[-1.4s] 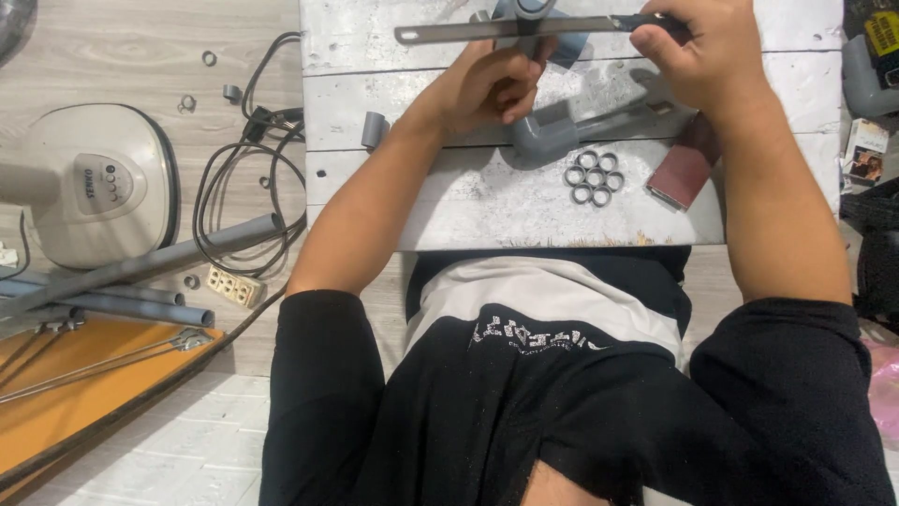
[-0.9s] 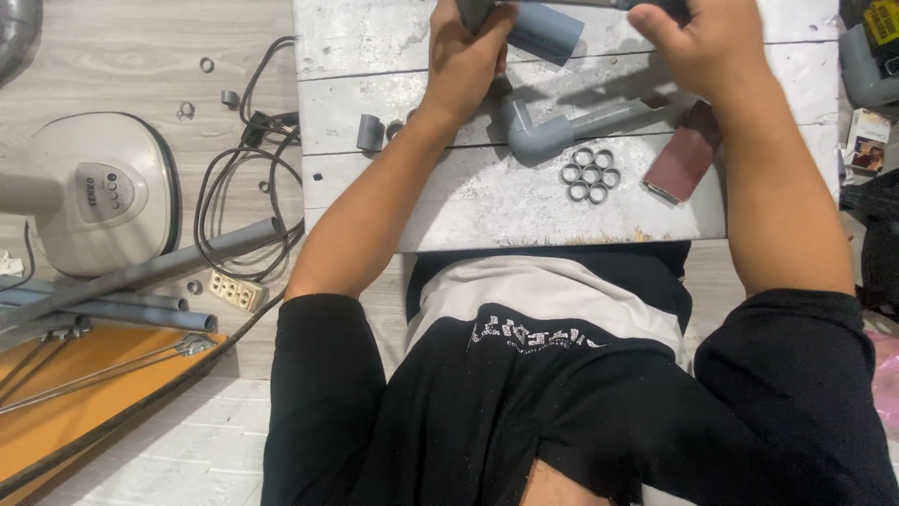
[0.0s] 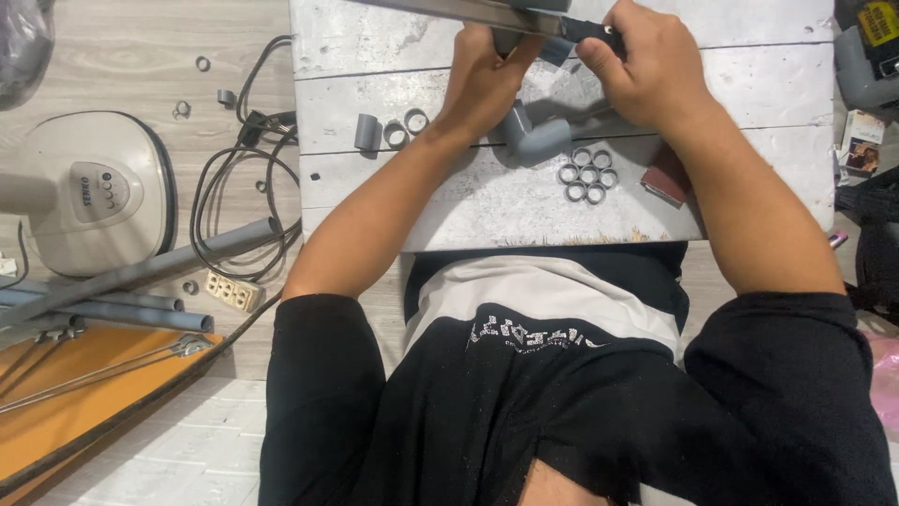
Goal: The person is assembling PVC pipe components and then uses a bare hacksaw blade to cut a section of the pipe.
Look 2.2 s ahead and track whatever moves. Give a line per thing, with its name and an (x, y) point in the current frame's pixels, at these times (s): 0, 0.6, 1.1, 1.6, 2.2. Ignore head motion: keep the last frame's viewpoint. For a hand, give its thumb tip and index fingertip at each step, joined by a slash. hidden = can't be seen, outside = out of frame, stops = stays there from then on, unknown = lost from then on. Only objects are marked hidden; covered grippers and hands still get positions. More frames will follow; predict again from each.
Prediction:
hacksaw blade with black handle: (480, 13) (502, 18) (523, 12) outside (552, 8)
gray PVC pipe with tee fitting: (511, 17) (518, 4) outside outside outside
left hand: (550, 25)/(541, 52) (542, 31)/(536, 41) (543, 28)/(522, 74) (528, 13)/(513, 35) (521, 42)/(489, 79)
right hand: (582, 39)/(615, 45) (594, 34)/(628, 31) (608, 30)/(642, 26) (647, 4)/(669, 21) (640, 9)/outside

